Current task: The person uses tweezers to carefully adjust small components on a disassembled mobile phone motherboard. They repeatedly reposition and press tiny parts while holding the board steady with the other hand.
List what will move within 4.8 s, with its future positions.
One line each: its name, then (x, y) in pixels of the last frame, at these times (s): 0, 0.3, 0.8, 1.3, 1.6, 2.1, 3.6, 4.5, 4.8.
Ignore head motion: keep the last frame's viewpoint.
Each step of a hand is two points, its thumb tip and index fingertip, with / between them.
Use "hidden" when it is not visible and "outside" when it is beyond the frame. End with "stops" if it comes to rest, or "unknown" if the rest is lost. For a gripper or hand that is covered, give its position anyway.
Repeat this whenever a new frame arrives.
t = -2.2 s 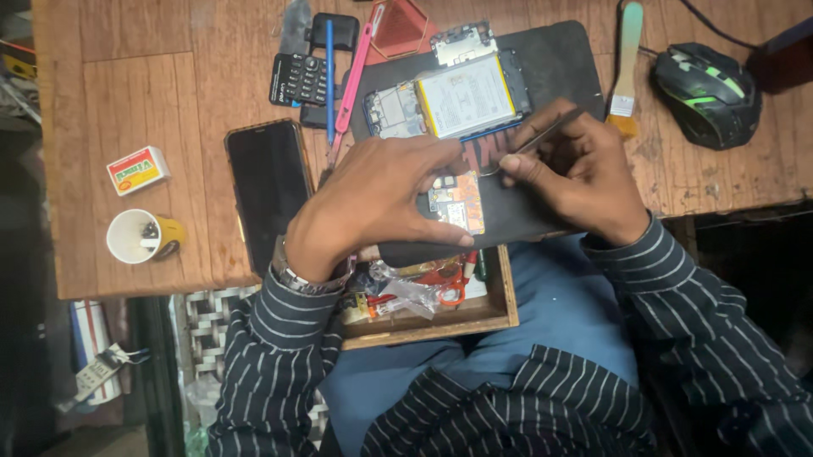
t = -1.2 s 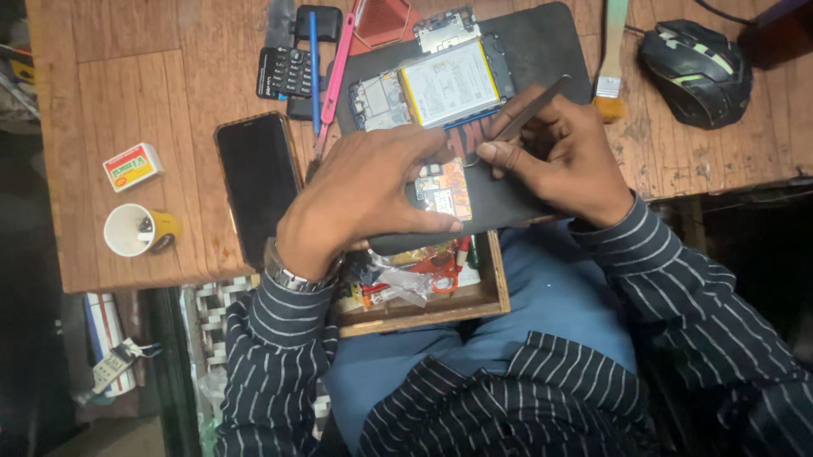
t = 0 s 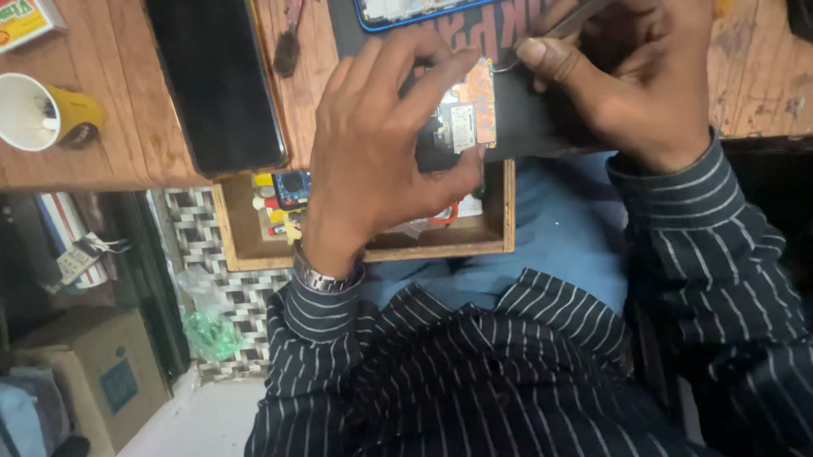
curved metal tweezers: (572, 20) (576, 32) (581, 38) (578, 49) (574, 53) (583, 44) (605, 14) (600, 7) (597, 6)
left hand: (465, 152)/(466, 63) (474, 151)/(470, 60) (475, 158)/(472, 59) (474, 163)/(471, 66) (469, 162)/(469, 73) (477, 157)/(475, 61) (478, 149)/(477, 50) (479, 145)/(480, 45) (479, 146)/(481, 42)
right hand: (539, 49)/(555, 38) (536, 51)/(555, 47) (537, 55)/(570, 49) (555, 72)/(566, 67) (562, 79)/(566, 78) (543, 58)/(565, 56) (539, 49)/(560, 36) stops

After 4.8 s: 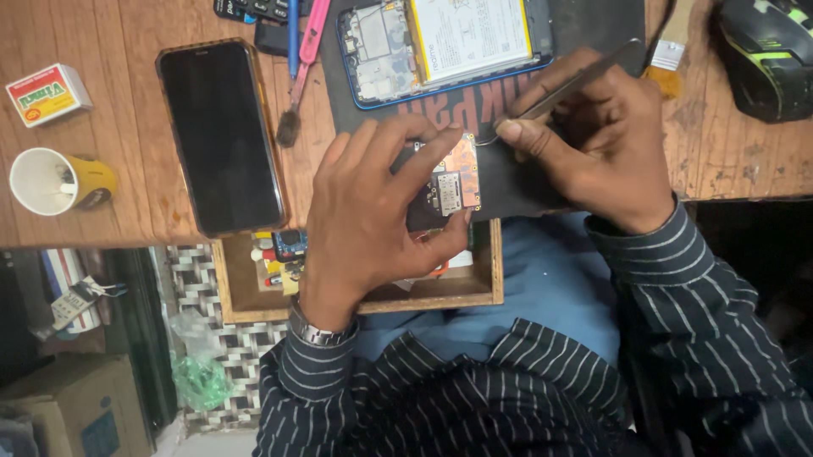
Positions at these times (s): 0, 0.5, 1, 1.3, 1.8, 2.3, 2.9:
curved metal tweezers: (561, 91) (560, 91) (559, 90) (571, 79) (593, 26) (576, 43) (576, 43)
small brush with green-tipped wooden handle: (675, 25) (675, 25) (675, 25) (675, 25) (675, 25) (675, 25) (671, 44)
left hand: (461, 213)/(458, 127) (464, 211)/(453, 110) (464, 210)/(453, 101) (464, 210)/(452, 105) (459, 209)/(456, 129) (462, 207)/(460, 126) (471, 209)/(453, 116)
right hand: (506, 130)/(529, 117) (510, 129)/(530, 113) (508, 126)/(529, 117) (518, 116)/(544, 93) (576, 61)/outside (632, 36)/(667, 19) (653, 57)/(687, 12)

